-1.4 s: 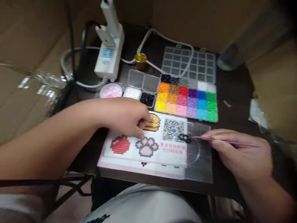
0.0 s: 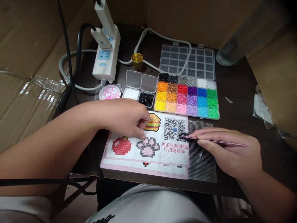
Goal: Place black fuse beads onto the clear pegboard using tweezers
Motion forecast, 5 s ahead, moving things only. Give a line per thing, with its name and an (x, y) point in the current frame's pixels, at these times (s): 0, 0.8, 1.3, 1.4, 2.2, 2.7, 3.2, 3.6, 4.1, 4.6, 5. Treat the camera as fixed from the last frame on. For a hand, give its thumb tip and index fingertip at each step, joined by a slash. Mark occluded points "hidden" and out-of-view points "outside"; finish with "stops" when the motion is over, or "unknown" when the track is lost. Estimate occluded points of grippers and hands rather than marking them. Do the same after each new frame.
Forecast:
pink tweezers: (214, 141) (215, 141) (219, 136) (218, 135) (218, 135) (217, 135) (218, 137) (217, 137) (219, 137) (217, 137) (212, 139)
right hand: (196, 137)/(194, 142) (196, 138)/(194, 142) (200, 133)/(197, 136) (201, 132)/(199, 134) (201, 133)/(199, 134) (200, 133)/(198, 135) (200, 135)/(199, 136) (200, 134)/(198, 137) (200, 133)/(198, 137) (200, 135)/(199, 137) (197, 135)/(193, 139)

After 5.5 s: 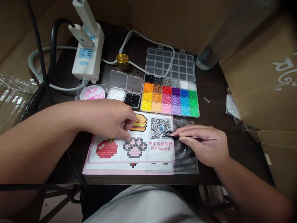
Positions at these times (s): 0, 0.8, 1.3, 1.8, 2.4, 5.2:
pink tweezers: (192, 137) (192, 137) (193, 137) (203, 136) (205, 140) (200, 141)
left hand: (125, 139)/(121, 133) (125, 138)/(121, 133) (125, 139)/(121, 135) (103, 80)/(106, 68) (130, 115)/(146, 59) (118, 123)/(124, 127)
right hand: (178, 135)/(174, 138) (178, 135)/(174, 138) (180, 135)/(177, 139) (191, 136)/(187, 136) (190, 139)/(184, 139) (199, 156)/(188, 156)

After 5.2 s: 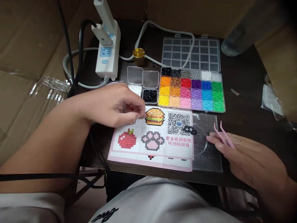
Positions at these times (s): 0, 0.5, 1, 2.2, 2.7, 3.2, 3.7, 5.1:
pink tweezers: (225, 138) (236, 86) (228, 79) (213, 86) (202, 75) (202, 74) (189, 84) (170, 94)
left hand: (137, 115)/(142, 120) (131, 117)/(135, 123) unknown
right hand: (223, 153)/(211, 152) (218, 85)/(214, 72) (208, 83)/(209, 67) (200, 84)/(195, 78) (186, 70)/(181, 74) (185, 70)/(181, 73) (177, 81)/(174, 83) (161, 95)/(156, 97)

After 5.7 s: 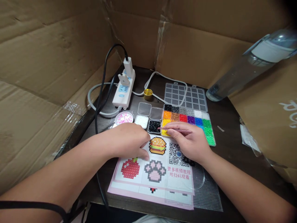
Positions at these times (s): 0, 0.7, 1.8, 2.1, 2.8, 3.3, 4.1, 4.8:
pink tweezers: (174, 129) (175, 129) (182, 128) (238, 133) (216, 169) (216, 171) (214, 168) (215, 170)
black fuse bead: hidden hidden (164, 128) (194, 126) (189, 162) stops
left hand: (146, 158)/(137, 152) (147, 158)/(137, 152) (146, 157)/(137, 152) (146, 150)/(138, 148) (148, 153)/(137, 149) (147, 160)/(137, 152) stops
right hand: (167, 129)/(162, 130) (168, 128)/(163, 130) (172, 125)/(167, 127) (220, 129)/(212, 127) (204, 164)/(201, 167) (206, 168)/(203, 169) (204, 164)/(199, 167) (204, 166)/(200, 167)

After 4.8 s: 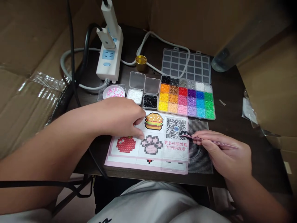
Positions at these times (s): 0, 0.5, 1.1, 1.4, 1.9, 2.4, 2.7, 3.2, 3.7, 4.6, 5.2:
pink tweezers: (210, 141) (210, 141) (210, 139) (209, 140) (209, 141) (210, 143) (213, 144) (222, 141) (224, 136) (222, 138) (221, 138)
right hand: (199, 139)/(194, 140) (198, 139)/(195, 140) (199, 137)/(193, 139) (198, 137)/(193, 139) (198, 138)/(193, 139) (199, 140)/(195, 140) (202, 142)/(201, 142) (212, 138)/(209, 137) (214, 133)/(211, 133) (211, 134)/(211, 134) (209, 135)/(208, 134)

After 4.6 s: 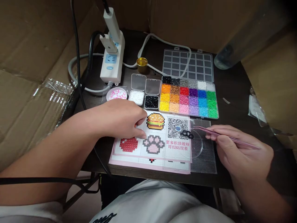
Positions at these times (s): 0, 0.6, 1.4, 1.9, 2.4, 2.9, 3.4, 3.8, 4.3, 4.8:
pink tweezers: (225, 137) (224, 137) (218, 140) (212, 143) (212, 144) (213, 144) (218, 141) (189, 95) (170, 100) (168, 100)
right hand: (214, 133)/(213, 133) (211, 134)/(211, 134) (205, 137)/(201, 137) (199, 139)/(194, 141) (198, 142)/(194, 142) (199, 143)/(195, 142) (207, 138)/(203, 137) (179, 96)/(175, 97) (160, 100)/(157, 102) (159, 100)/(156, 102)

